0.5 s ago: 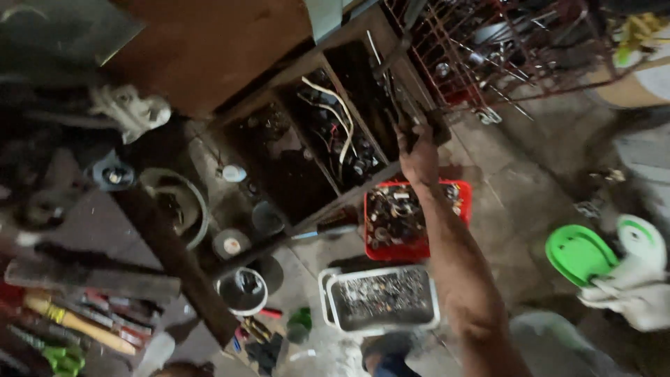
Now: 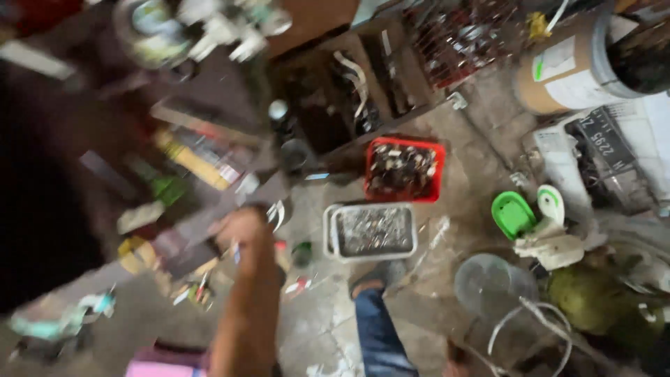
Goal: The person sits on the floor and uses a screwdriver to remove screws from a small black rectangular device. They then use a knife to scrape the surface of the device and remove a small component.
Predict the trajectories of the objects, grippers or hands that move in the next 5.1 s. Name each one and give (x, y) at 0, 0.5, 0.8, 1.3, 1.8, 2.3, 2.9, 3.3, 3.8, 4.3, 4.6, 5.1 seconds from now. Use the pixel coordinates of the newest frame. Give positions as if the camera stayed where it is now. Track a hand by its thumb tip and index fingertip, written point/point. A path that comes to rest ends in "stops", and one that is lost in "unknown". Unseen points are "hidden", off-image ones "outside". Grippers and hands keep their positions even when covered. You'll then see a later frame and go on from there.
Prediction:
small black rectangular board with two holes: hidden (229, 208) (229, 208) (229, 208) (226, 210) (214, 223) (221, 220) (219, 221) (217, 217) (214, 221) (211, 224) (211, 227)
long screwdriver with orange and black handle: hidden hidden outside (211, 308) (208, 262) (203, 275) (205, 266) (206, 267) (201, 266) (201, 263) (199, 264) (213, 252)
left hand: (229, 205)/(231, 212) outside outside (103, 331)/(103, 324) (219, 204)/(210, 202) (205, 224)/(198, 218) (214, 222)/(211, 210) (212, 218)/(212, 207) (209, 213)/(209, 197) (207, 222)/(209, 203) (205, 226)/(207, 208) (205, 229)/(207, 211)
right hand: (442, 352)/(448, 338) outside outside (204, 322)/(217, 311) (204, 271)/(215, 262) (196, 283)/(206, 272) (202, 276)/(209, 265) (204, 277)/(210, 266) (200, 276)/(206, 266) (199, 275)/(204, 265) (195, 274)/(203, 264) (214, 256)/(215, 260)

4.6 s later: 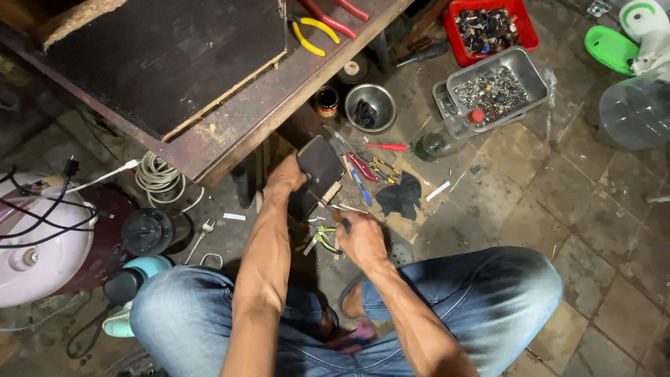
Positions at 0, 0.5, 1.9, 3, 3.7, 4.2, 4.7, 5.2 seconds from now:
small black rectangular board with two holes: (315, 175) (320, 173) (318, 169) (317, 173) (314, 164) (345, 153) (327, 165) (331, 184)
long screwdriver with orange and black handle: (335, 214) (335, 213) (329, 213) (322, 229) (339, 211) (386, 189) (349, 207) (366, 199)
left hand: (309, 178)/(300, 157) (313, 176)/(305, 155) (312, 175)/(300, 153) (311, 177)/(298, 157) (309, 165)/(287, 161) (341, 145)/(320, 140) (316, 148)/(281, 154) (333, 156)/(316, 155)
right hand: (339, 229)/(338, 217) (340, 216)/(343, 225) (337, 223)/(337, 223) (331, 223)/(327, 241) (342, 210)/(340, 223) (382, 207)/(392, 197) (358, 211)/(347, 221) (380, 217)/(380, 203)

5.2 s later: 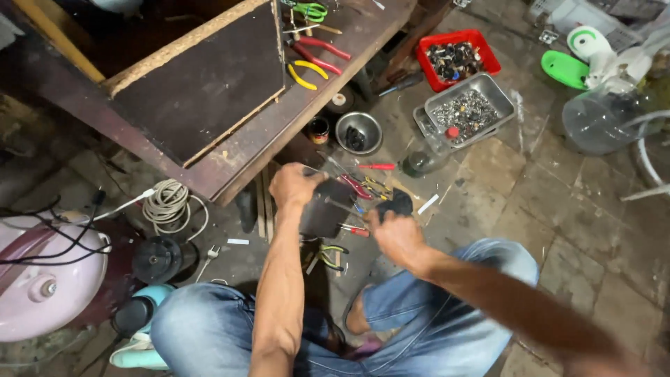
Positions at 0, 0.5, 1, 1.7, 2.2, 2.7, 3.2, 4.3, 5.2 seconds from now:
small black rectangular board with two holes: (327, 204) (328, 185) (329, 182) (329, 202) (337, 179) (327, 186) (319, 221) (314, 188) (315, 192)
long screwdriver with orange and black handle: (359, 215) (346, 223) (353, 218) (363, 225) (363, 220) (359, 226) (364, 212) (363, 230) (352, 216)
left hand: (327, 178)/(311, 179) (314, 174)/(294, 175) (316, 170)/(298, 172) (329, 184)/(308, 183) (323, 163)/(307, 165) (329, 167)/(308, 170) (329, 193)/(313, 184) (312, 169)/(294, 173) (307, 172)/(287, 171)
right hand: (374, 230)/(372, 217) (353, 233)/(344, 245) (361, 225)/(351, 235) (370, 246)/(375, 227) (375, 227)/(360, 233) (359, 238)/(367, 244) (372, 213)/(370, 204) (365, 244)/(375, 232) (353, 229)/(363, 219)

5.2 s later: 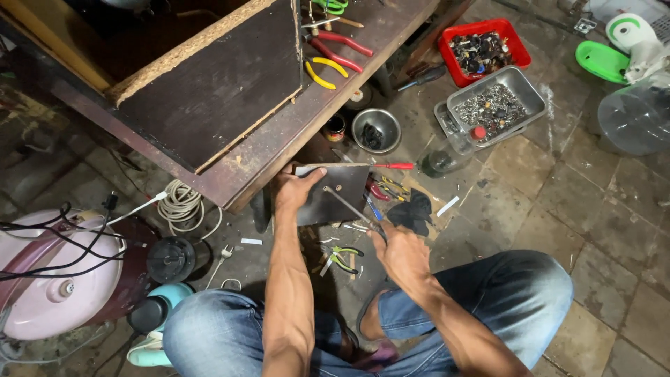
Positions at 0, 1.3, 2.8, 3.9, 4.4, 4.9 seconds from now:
small black rectangular board with two holes: (331, 194) (328, 203) (314, 188) (326, 190) (325, 188) (320, 191)
long screwdriver with orange and black handle: (370, 222) (357, 222) (348, 202) (342, 228) (358, 203) (351, 215)
left hand: (322, 173)/(301, 170) (324, 185)/(305, 176) (311, 174)/(293, 185) (323, 177)/(307, 176) (324, 170)/(307, 166) (315, 166)/(295, 165)
right hand: (371, 236)/(381, 225) (359, 223)/(365, 236) (351, 214)/(355, 210) (352, 226)/(341, 238) (357, 222)/(366, 223) (350, 220)/(360, 229)

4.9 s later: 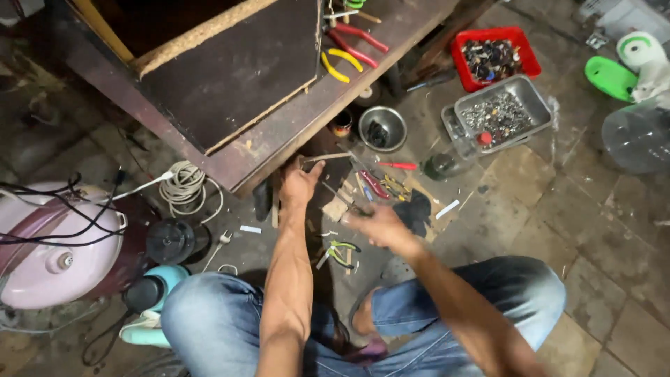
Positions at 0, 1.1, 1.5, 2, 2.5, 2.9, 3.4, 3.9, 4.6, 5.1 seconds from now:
small black rectangular board with two holes: (323, 181) (330, 186) (328, 187) (349, 202) (342, 214) (365, 192) (344, 221) (354, 191) (324, 197) (372, 186)
long screwdriver with orange and black handle: (353, 206) (358, 204) (350, 214) (382, 209) (392, 215) (411, 211) (385, 216) (381, 226) (398, 213) hidden
left hand: (321, 157)/(300, 154) (325, 170)/(304, 164) (319, 168)/(297, 164) (344, 172)/(331, 168) (348, 187)/(337, 180) (366, 169)/(352, 169) (347, 187)/(332, 184) (355, 169)/(336, 170) (350, 204)/(350, 193) (347, 172)/(331, 162)
right hand: (352, 211)/(361, 222) (356, 218)/(364, 223) (354, 212)/(363, 228) (388, 224)/(389, 202) (408, 222)/(396, 204) (416, 208)/(412, 222) (391, 221)/(388, 211) (380, 241)/(383, 235) (403, 224)/(403, 225) (411, 191)/(400, 199)

